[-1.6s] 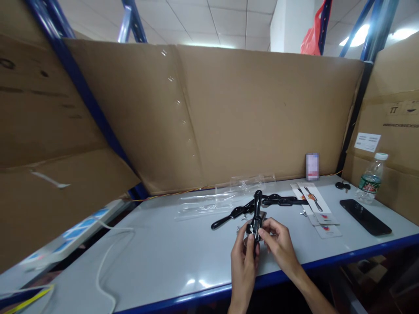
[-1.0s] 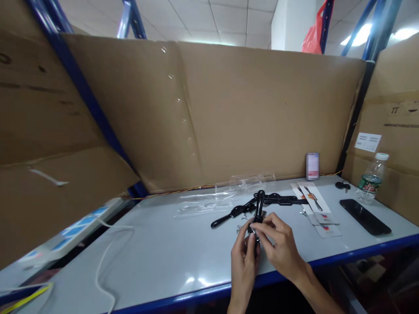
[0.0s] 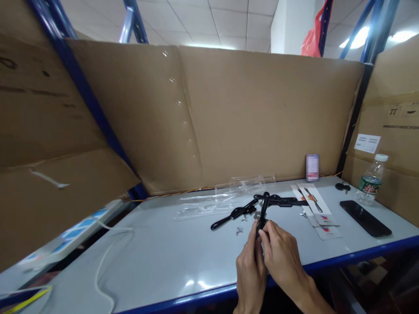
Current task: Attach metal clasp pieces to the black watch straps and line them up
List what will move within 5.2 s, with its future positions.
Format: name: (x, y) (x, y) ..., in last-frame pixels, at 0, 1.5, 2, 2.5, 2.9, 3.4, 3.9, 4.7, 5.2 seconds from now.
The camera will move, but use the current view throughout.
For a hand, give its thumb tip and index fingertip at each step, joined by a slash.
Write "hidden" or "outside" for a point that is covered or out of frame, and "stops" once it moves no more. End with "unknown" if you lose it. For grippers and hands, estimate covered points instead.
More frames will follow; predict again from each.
left hand: (262, 241)/(258, 224) (257, 234)/(254, 226) (256, 233)/(255, 225) (260, 234)/(258, 227) (258, 234)/(258, 226) (258, 233)/(256, 225) (258, 233)/(257, 224) (254, 236)/(247, 218) (259, 240)/(258, 222)
right hand: (263, 230)/(261, 239) (255, 220)/(265, 232) (256, 219)/(259, 230) (255, 220)/(267, 231) (262, 214)/(264, 231) (262, 214)/(263, 232) (261, 215)/(263, 231) (265, 222)/(266, 236) (260, 227)/(258, 238)

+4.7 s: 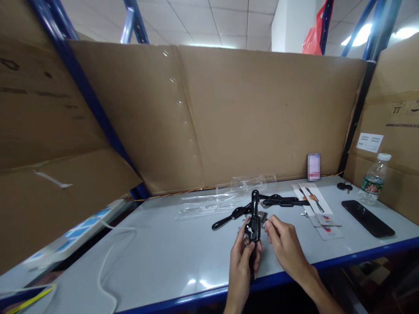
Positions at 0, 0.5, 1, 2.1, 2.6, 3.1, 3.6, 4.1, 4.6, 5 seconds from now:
black two-handled spokeshave: (254, 229) (260, 226) (237, 228) (316, 202) stops
black two-handled spokeshave: (287, 202) (287, 202) (287, 202) (287, 202) (286, 200) (246, 229) (233, 233) (235, 230) (239, 228) (239, 228)
slotted metal blade: hidden hidden (261, 216) (261, 216) (261, 216) (261, 216) (261, 216) (261, 216) (261, 217) (265, 208)
left hand: (255, 236)/(248, 218) (260, 240)/(259, 222) (250, 234)/(244, 230) (259, 235)/(263, 233) (257, 234)/(263, 233) (249, 233)/(249, 231) (239, 229)/(241, 232) (238, 229)/(243, 235) (241, 229)/(246, 234) (241, 229)/(249, 230)

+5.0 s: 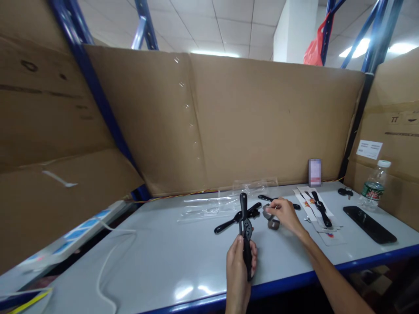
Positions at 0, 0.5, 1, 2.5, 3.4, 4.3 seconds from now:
black two-handled spokeshave: (246, 230) (251, 230) (251, 230) stops
slotted metal blade: (268, 212) (265, 221) (269, 220) (259, 231) stops
black cap plate: hidden hidden hidden (289, 222) (289, 222) (262, 231)
left hand: (246, 232)/(252, 234) (252, 232)/(257, 247) (254, 233)/(257, 248) (263, 236)/(262, 250) (263, 235)/(257, 246) (262, 236)/(259, 247)
right hand: (267, 210)/(270, 213) (265, 220)/(273, 226) (265, 223)/(268, 222) (261, 230)/(263, 238) (295, 222)/(292, 216) (262, 221)/(264, 224)

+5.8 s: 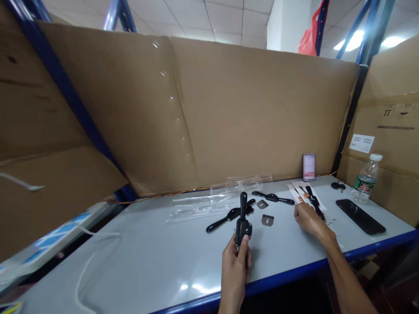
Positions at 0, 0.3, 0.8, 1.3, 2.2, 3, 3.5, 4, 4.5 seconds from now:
small silver thumb screw: (297, 215) (284, 213) (246, 228) (245, 227) (243, 224) hidden hidden (243, 227) hidden
left hand: (252, 232)/(250, 242) (250, 232)/(249, 244) (251, 231)/(250, 237) (253, 232)/(251, 238) (251, 238)/(248, 245) (251, 237)/(249, 242) (252, 236)/(251, 241) (249, 230)/(251, 239) (254, 233)/(253, 230)
right hand: (302, 216)/(295, 217) (284, 212)/(284, 214) (250, 226)/(248, 230) (253, 231)/(244, 231) (247, 225)/(247, 226) (247, 220)/(248, 228) (249, 217)/(249, 225) (246, 221)/(241, 228) (251, 225)/(247, 230)

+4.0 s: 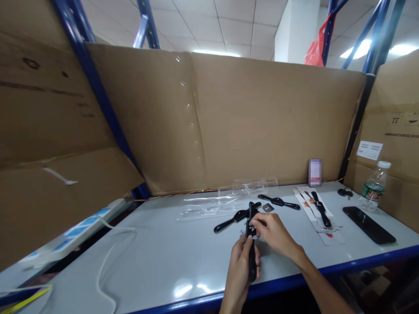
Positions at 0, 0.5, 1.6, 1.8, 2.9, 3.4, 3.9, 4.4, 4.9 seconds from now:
black two-handled spokeshave: (251, 231) (253, 231) (249, 231) (249, 231) (236, 236) (241, 232) (238, 231) (246, 226) (248, 228)
slotted metal blade: (273, 224) (273, 224) (273, 224) (273, 224) (273, 224) (273, 224) (273, 224) (273, 209) (255, 227)
small silver thumb screw: (252, 228) hidden (255, 225) (252, 225) (284, 221) hidden hidden hidden (290, 218)
left hand: (257, 231)/(258, 241) (261, 234)/(259, 232) (259, 236)/(255, 244) (258, 234)/(256, 244) (249, 229)/(244, 248) (252, 231)/(255, 240) (244, 229)/(247, 231) (252, 231)/(249, 237) unknown
right hand: (253, 222)/(248, 230) (258, 227)/(254, 231) (258, 218)/(257, 224) (255, 222)/(253, 228) (287, 219)/(281, 219) (277, 228)/(274, 223) (274, 230)/(276, 222) (271, 212)/(272, 214) (251, 227)/(262, 229)

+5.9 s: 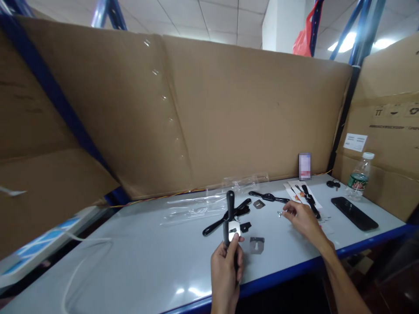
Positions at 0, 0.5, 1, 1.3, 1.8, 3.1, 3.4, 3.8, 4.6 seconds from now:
left hand: (243, 231)/(242, 241) (239, 230)/(240, 242) (245, 230)/(245, 239) (249, 230)/(247, 239) (248, 231)/(245, 238) (241, 229)/(243, 244) (243, 230)/(238, 249) (242, 230)/(237, 251) (243, 230)/(236, 255)
right hand: (281, 214)/(281, 213) (247, 230)/(248, 224) (244, 218)/(246, 215) (239, 226)/(240, 219) (235, 228)/(245, 229) (235, 227)/(247, 231) (236, 226)/(247, 232) (238, 223)/(248, 232) (238, 223)/(248, 232)

